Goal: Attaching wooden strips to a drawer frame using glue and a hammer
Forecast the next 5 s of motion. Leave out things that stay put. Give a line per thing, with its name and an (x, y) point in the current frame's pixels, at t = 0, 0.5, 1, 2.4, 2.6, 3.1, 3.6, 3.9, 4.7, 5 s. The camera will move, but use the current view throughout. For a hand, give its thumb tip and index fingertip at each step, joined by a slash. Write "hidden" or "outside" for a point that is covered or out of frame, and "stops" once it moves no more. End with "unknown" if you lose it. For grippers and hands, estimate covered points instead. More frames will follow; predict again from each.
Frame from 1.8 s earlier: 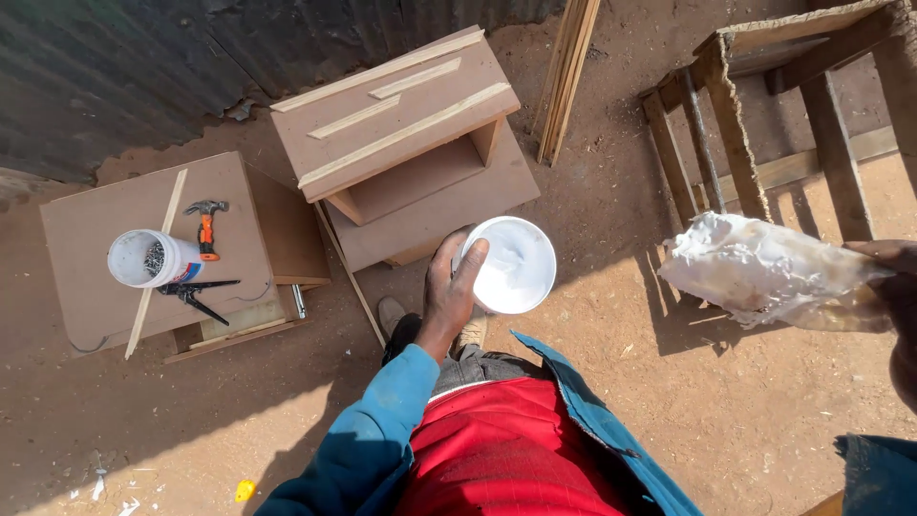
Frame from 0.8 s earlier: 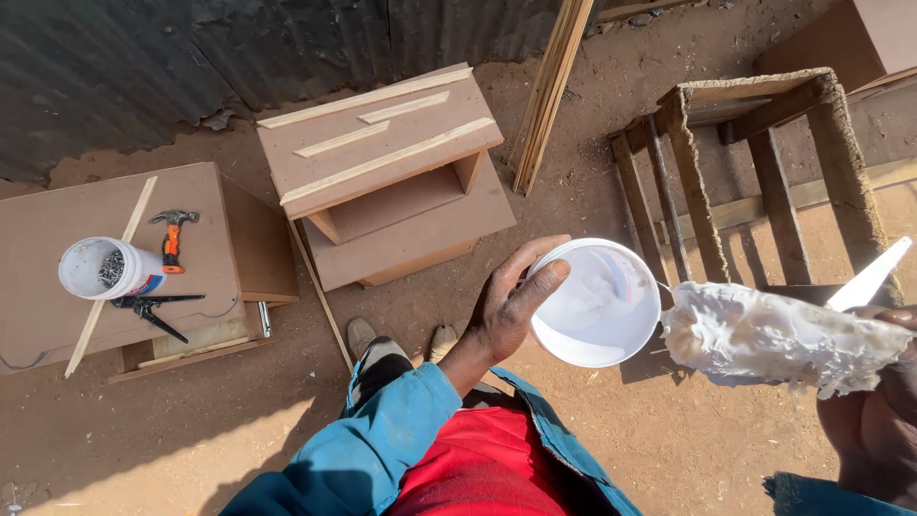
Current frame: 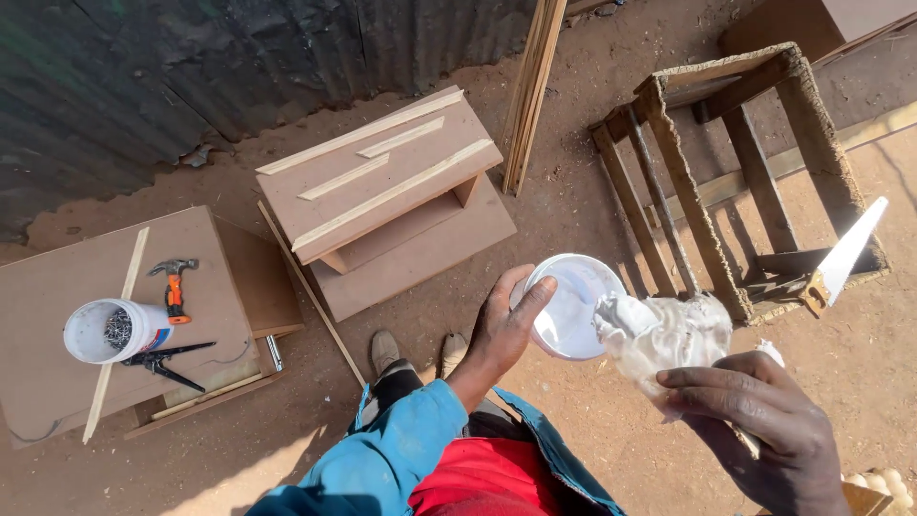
white plastic glue tub: (575, 305) (508, 273) (465, 254) (353, 143) stops
glue-covered plastic bag: (666, 341) (575, 326) (678, 453) (701, 208) (671, 176) (588, 154) (587, 146) (605, 171) (618, 201) (607, 187)
flat wooden glue stick: (745, 440) (678, 453) hidden (751, 227) (679, 222) (738, 221) (725, 236) (661, 240) (672, 223) (654, 221)
left hand: (547, 282)/(541, 269) (458, 240)/(479, 232) (426, 218)/(445, 217) (649, 237)/(649, 253) (680, 186)/(677, 202) (583, 130)/(577, 138) (600, 139)/(578, 128) (604, 159)/(599, 144) (614, 195)/(618, 184) (603, 178)/(608, 168)
right hand: (675, 407)/(667, 399) (632, 408)/(622, 397) (734, 495)/(731, 476) (725, 213)/(728, 221) (663, 202)/(673, 216) (721, 211)/(710, 203) (697, 265)/(701, 262) (651, 275)/(636, 254) (667, 254)/(657, 240) (653, 248)/(638, 242)

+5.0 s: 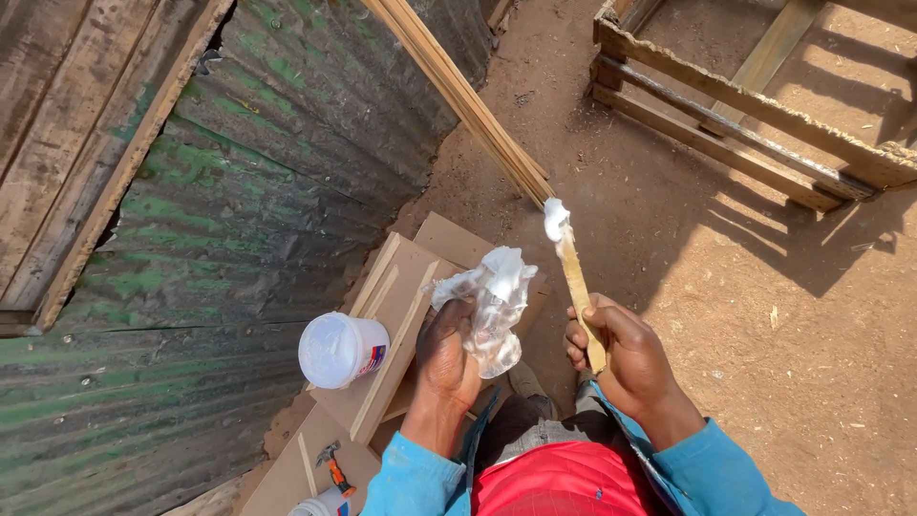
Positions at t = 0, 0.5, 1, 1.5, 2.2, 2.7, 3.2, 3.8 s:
glue-covered plastic bag: (491, 304) (373, 358) (222, 436) (256, 397) (296, 384) (340, 389) (351, 361) (497, 288)
flat wooden glue stick: (576, 284) (483, 305) (342, 356) (320, 359) (293, 404) (333, 383) (442, 287) (590, 285)
left hand: (481, 301)/(483, 286) (337, 375)/(332, 340) (195, 468)/(194, 436) (228, 414)/(233, 384) (262, 372)/(287, 344) (302, 365)/(327, 335) (353, 362)/(359, 361) (484, 342)/(503, 314)
right hand: (590, 313)/(574, 314) (514, 336)/(493, 352) (374, 362)/(369, 359) (336, 373)/(341, 373) (303, 408)/(315, 420) (341, 386)/(352, 396) (462, 308)/(460, 319) (598, 313)/(599, 312)

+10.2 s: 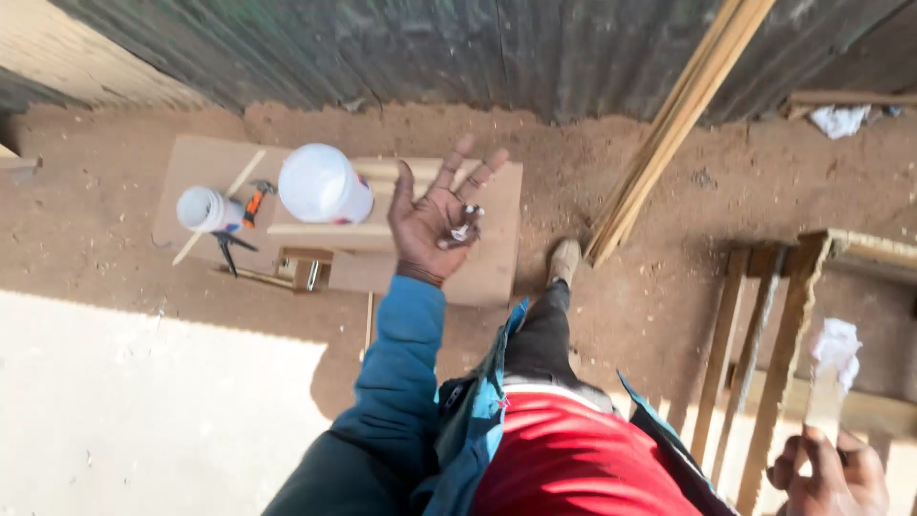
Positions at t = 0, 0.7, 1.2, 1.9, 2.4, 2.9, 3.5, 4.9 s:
white plastic glue tub: (324, 185) (324, 185) (324, 185) (324, 185) (327, 182) (319, 190) (308, 177) (290, 169)
flat wooden glue stick: (827, 394) (770, 351) (660, 309) (494, 246) (302, 180) (301, 175) (276, 156) (259, 154)
left hand: (404, 166)/(473, 141) (317, 506)/(363, 507) unknown
right hand: (815, 425)/(815, 437) (768, 391)/(777, 399) unknown

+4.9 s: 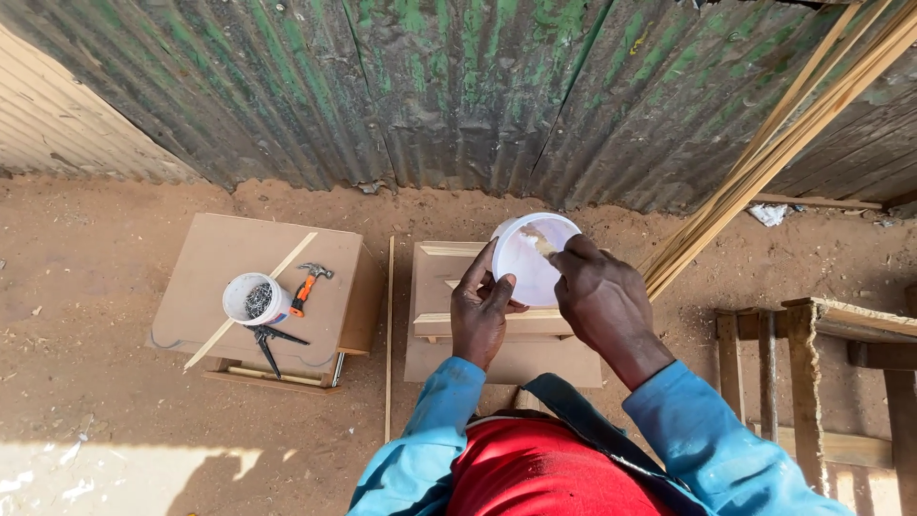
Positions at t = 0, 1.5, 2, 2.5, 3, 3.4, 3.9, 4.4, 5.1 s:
white plastic glue tub: (533, 259) (515, 244) (531, 252) (537, 263) (546, 250) (543, 252) (544, 260) (544, 264) (538, 264)
flat wooden glue stick: (546, 247) (581, 264) (573, 249) (564, 283) (555, 278) (561, 280) (558, 294) (547, 284) (559, 298)
left hand: (511, 276)/(496, 238) (492, 264)/(475, 232) (506, 273)/(486, 234) (505, 284)/(493, 245) (514, 266)/(502, 229) (510, 266)/(498, 229) (514, 271)/(503, 234) (515, 275)/(503, 240) (513, 284)/(498, 246)
right hand: (564, 277)/(553, 266) (628, 301)/(600, 272) (596, 276)/(578, 255) (576, 299)/(567, 283) (588, 295)/(566, 283) (594, 293)/(572, 286) (590, 302)/(564, 300) (574, 301)/(547, 297) (575, 305)/(567, 295)

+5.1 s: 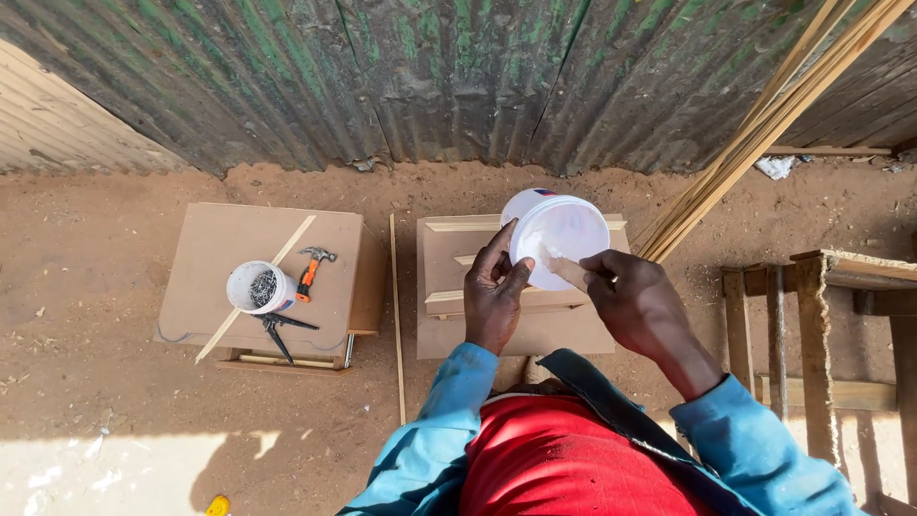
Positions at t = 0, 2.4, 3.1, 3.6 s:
white plastic glue tub: (556, 239) (313, 299) stops
flat wooden glue stick: (570, 271) (292, 303) stops
left hand: (529, 261)/(511, 223) (249, 310)/(253, 302) (275, 292)/(274, 297) (279, 293)/(281, 299)
right hand: (595, 279)/(584, 269) (335, 320)/(334, 310) (310, 253)/(323, 257) (310, 261)/(314, 265)

